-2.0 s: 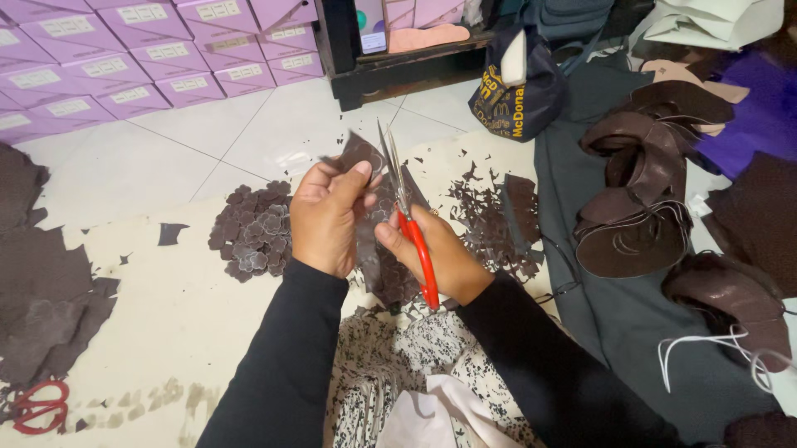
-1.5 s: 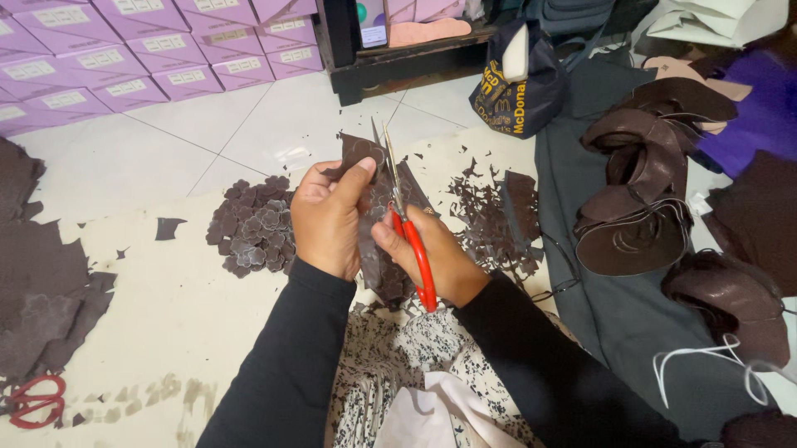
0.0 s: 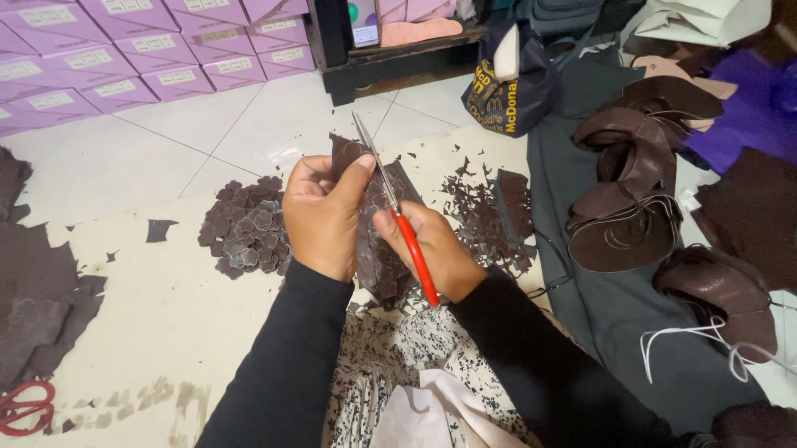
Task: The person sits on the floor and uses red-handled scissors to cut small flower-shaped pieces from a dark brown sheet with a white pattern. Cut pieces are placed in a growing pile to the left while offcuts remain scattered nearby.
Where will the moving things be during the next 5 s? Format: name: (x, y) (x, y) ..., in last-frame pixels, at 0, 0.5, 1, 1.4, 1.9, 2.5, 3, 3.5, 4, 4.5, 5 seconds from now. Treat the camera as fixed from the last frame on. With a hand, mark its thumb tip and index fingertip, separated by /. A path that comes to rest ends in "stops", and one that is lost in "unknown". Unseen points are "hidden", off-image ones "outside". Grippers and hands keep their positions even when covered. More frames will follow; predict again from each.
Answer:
red-handled scissors: (396, 210) (390, 211) (394, 214) (397, 218) (401, 217) (397, 220) (398, 224) (399, 225) (404, 227) (404, 230) (408, 225)
small dark brown piece with white flower outline: (351, 156) (339, 157) (340, 160) (344, 168) (343, 167) (342, 161) (341, 161) (336, 163) (346, 168) (346, 171) (356, 175)
left hand: (364, 164)/(346, 166) (352, 158)/(336, 163) (352, 162)/(335, 164) (356, 172)/(340, 173) (353, 176)/(350, 167) (355, 172)/(342, 165) (355, 173)/(338, 160) (347, 174)/(329, 155) (356, 180)/(336, 161) (355, 185)/(336, 167) (368, 185)/(358, 184)
right hand: (379, 216)/(385, 237) (373, 219)/(381, 238) (376, 219)/(389, 244) (383, 223)/(400, 249) (385, 230)/(394, 244) (383, 228)/(395, 251) (382, 232)/(395, 252) (386, 231)/(406, 259) (390, 234)/(404, 256) (391, 237)/(410, 258) (397, 232)/(407, 252)

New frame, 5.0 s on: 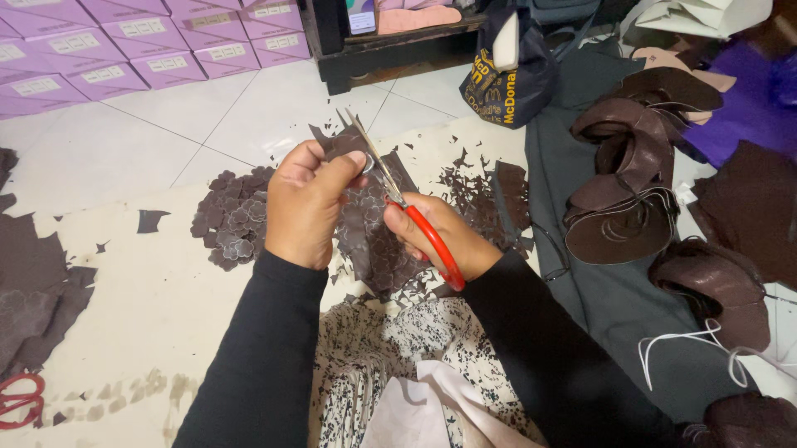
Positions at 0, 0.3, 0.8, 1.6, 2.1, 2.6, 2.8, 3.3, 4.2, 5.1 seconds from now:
red-handled scissors: (401, 202) (401, 192) (399, 190) (386, 203) (386, 199) (391, 197) (393, 199) (394, 202) (397, 189) (406, 177)
small dark brown piece with white flower outline: (342, 146) (357, 143) (354, 138) (332, 137) (331, 132) (327, 130) (326, 135) (328, 137) (347, 122) (359, 104)
left hand: (356, 158)/(345, 156) (365, 153)/(358, 156) (361, 146)/(354, 143) (335, 144)/(342, 147) (334, 135)/(341, 142) (330, 137)/(335, 145) (330, 141)/(334, 150) (334, 147)/(342, 153) (348, 135)/(352, 147) (362, 117)/(362, 140)
right hand: (389, 208)/(400, 232) (388, 197)/(388, 222) (385, 191)/(396, 226) (371, 212)/(374, 229) (367, 200)/(372, 228) (378, 204)/(391, 230) (381, 207)/(401, 234) (382, 209)/(403, 234) (387, 193)/(393, 224) (390, 176)/(394, 207)

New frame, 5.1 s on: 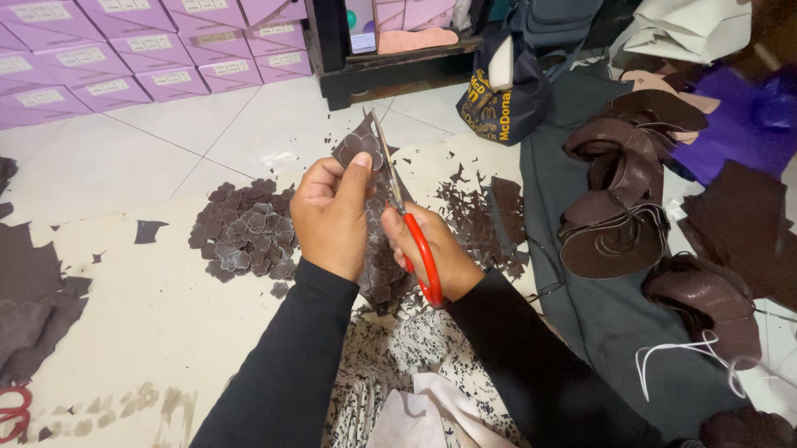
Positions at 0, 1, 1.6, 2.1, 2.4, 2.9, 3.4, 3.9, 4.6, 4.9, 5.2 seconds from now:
red-handled scissors: (402, 209) (393, 221) (388, 228) (389, 227) (390, 225) (392, 233) stops
small dark brown piece with white flower outline: (360, 147) (346, 161) (338, 173) (341, 174) (341, 168) (340, 176) (337, 180) (339, 176) (336, 175) (333, 177) (338, 181)
left hand: (363, 159)/(362, 178) (355, 171)/(344, 160) (346, 180)/(342, 175) (350, 180)/(345, 176) (345, 173)/(347, 174) (347, 183)/(350, 187) (344, 188)/(348, 190) (341, 185)/(344, 195) (340, 183)/(343, 192) (337, 185)/(337, 196) (343, 188)/(344, 195)
right hand: (388, 210)/(391, 236) (381, 224)/(392, 252) (379, 234)/(385, 256) (376, 231)/(389, 257) (377, 229)/(390, 256) (380, 239)/(394, 260) stops

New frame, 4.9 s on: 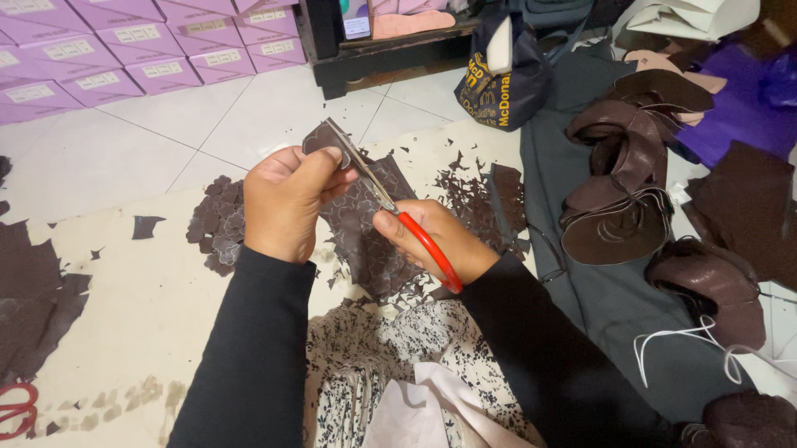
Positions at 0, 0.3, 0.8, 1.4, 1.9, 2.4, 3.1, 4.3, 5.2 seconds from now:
small dark brown piece with white flower outline: (325, 142) (330, 147) (348, 153) (339, 149) (338, 154) (330, 146) (330, 144) (351, 149) (340, 159)
left hand: (330, 151)/(329, 163) (337, 155)/(338, 163) (349, 161)/(341, 160) (340, 154)/(336, 151) (337, 164)/(339, 150) (339, 156)/(322, 125) (338, 153)/(322, 125) (353, 156)/(344, 164) (349, 160)/(354, 162)
right hand: (380, 215)/(404, 244) (379, 216)/(400, 240) (383, 208)/(395, 235) (380, 207)/(403, 239) (381, 214)/(386, 243) (375, 227)/(389, 244) (375, 215)/(400, 243) (379, 207)/(396, 237) (382, 215)/(403, 244)

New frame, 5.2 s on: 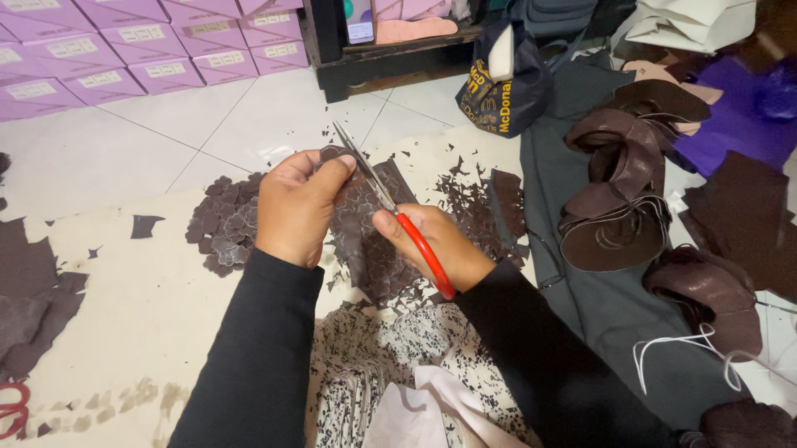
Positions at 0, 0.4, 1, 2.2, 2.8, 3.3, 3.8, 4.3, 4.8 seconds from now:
red-handled scissors: (394, 209) (391, 215) (388, 217) (410, 194) (409, 191) (438, 174) (389, 212) stops
small dark brown piece with white flower outline: (336, 158) (336, 164) (332, 166) (335, 169) (363, 189) (391, 184) (345, 159) (339, 152) (337, 150)
left hand: (345, 159)/(351, 162) (345, 167)/(350, 168) (342, 169)/(348, 172) (335, 175)/(345, 148) (361, 200)/(364, 191) (383, 193)/(381, 194) (345, 167)/(343, 158) (344, 161)/(334, 147) (342, 159)/(332, 147)
right hand: (379, 215)/(401, 245) (378, 227)/(395, 247) (376, 225)/(400, 250) (396, 195)/(405, 229) (385, 203)/(390, 215) (404, 194)/(400, 200) (368, 228)/(378, 239) (372, 222)/(383, 246) (373, 216)/(387, 244)

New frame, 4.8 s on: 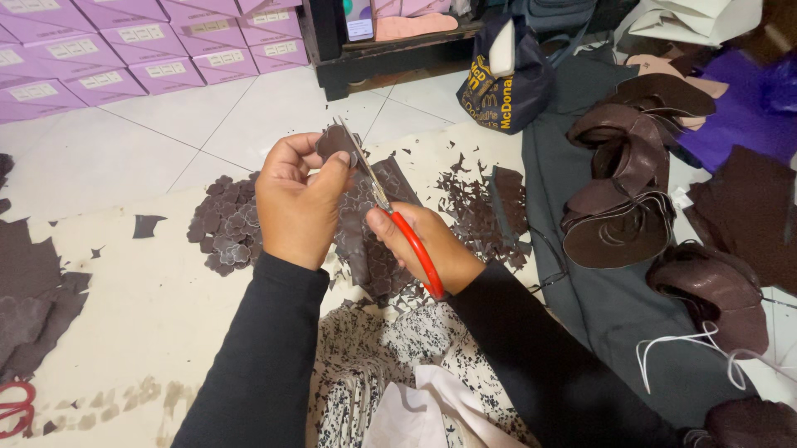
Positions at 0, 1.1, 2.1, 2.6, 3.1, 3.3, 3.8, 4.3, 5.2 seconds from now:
red-handled scissors: (387, 208) (401, 209) (399, 209) (399, 209) (399, 208) (400, 206) (396, 213) (397, 216) (412, 204)
small dark brown piece with white flower outline: (336, 146) (353, 155) (361, 158) (361, 159) (361, 159) (362, 161) (357, 169) stops
left hand: (341, 155)/(331, 143) (354, 161)/(351, 162) (365, 165)/(356, 172) (364, 166)/(359, 173) (367, 166)/(359, 172) (368, 170)/(360, 175) (362, 168)/(362, 173) (364, 171)/(364, 176) (361, 176)/(359, 172)
right hand: (373, 213)/(387, 242) (388, 212)/(397, 240) (386, 211)/(399, 241) (382, 212)/(397, 243) (386, 210)/(395, 240) (387, 207)/(396, 239) (384, 216)/(388, 243) (384, 222)/(394, 245) (405, 208)/(398, 237)

